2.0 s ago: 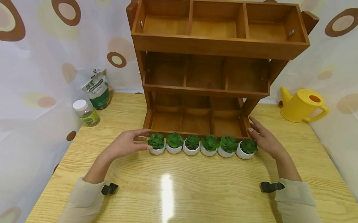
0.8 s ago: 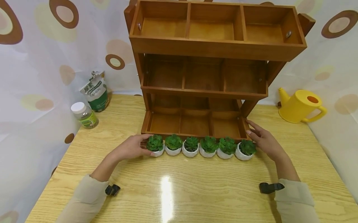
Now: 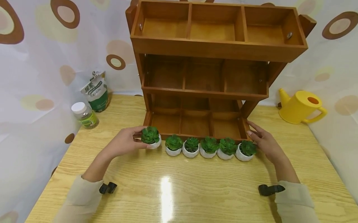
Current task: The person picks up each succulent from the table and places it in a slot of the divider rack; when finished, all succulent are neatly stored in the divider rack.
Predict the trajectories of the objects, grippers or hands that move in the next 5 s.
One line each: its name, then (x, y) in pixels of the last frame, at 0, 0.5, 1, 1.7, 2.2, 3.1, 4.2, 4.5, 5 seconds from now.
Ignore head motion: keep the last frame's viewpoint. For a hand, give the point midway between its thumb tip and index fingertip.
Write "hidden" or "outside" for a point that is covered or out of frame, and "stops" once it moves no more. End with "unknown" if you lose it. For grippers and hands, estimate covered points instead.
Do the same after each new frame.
succulent in white pot: (151, 138) (151, 124) (153, 114) (159, 116) (165, 119) (169, 121) stops
left hand: (157, 136) (156, 123) (157, 112) (163, 116) (169, 118) (173, 119) (162, 123) (159, 130) (161, 138)

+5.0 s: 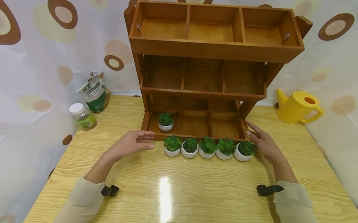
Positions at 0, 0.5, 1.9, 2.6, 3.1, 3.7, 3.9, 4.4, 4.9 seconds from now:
succulent in white pot: (172, 146) (172, 146) (173, 147) (173, 148) (172, 147) (172, 142) (174, 139) (178, 134) (180, 130)
left hand: (160, 138) (164, 142) (176, 145) (179, 147) (178, 145) (177, 138) (178, 136) (183, 132) (185, 129)

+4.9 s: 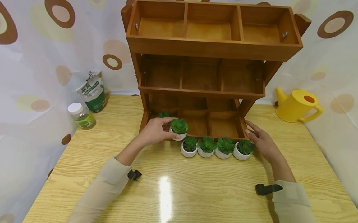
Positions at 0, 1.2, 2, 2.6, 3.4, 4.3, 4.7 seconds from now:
succulent in white pot: (179, 129) (187, 122) (196, 119) (199, 123) stops
left hand: (184, 128) (192, 121) (200, 118) (203, 122) (202, 120) (199, 118) (190, 130)

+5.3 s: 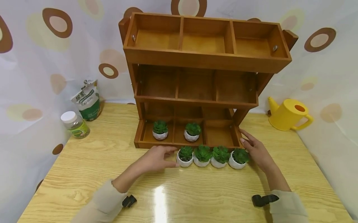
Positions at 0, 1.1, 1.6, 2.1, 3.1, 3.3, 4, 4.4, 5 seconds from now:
dark succulent in white pot: (185, 156) (186, 158) (185, 159) (185, 157) (186, 150) (188, 148) (198, 141) (204, 140) (213, 136)
left hand: (183, 155) (189, 156) (190, 156) (189, 154) (190, 147) (191, 144) (202, 138) (207, 139) (215, 134)

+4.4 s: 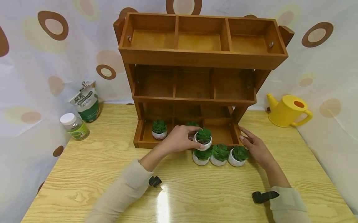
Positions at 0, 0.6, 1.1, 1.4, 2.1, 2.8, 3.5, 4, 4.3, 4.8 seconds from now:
dark succulent in white pot: (203, 139) (212, 135) (221, 132) (226, 130) (227, 133) stops
left hand: (206, 137) (214, 132) (224, 130) (228, 128) (229, 132) (228, 131) (221, 125) (203, 131) (195, 142) (194, 151)

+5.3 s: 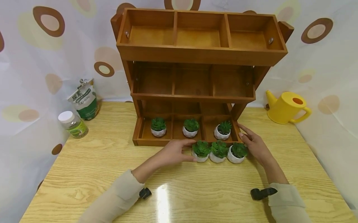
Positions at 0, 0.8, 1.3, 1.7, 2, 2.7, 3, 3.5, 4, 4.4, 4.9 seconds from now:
succulent in white pot: (201, 151) (203, 153) (204, 154) (203, 154) (203, 155) (197, 147) (192, 140) (181, 126) (163, 103) (152, 82) (152, 75)
left hand: (200, 148) (205, 150) (206, 151) (207, 151) (206, 152) (200, 144) (194, 137) (186, 126) (168, 103) (156, 84) (158, 76)

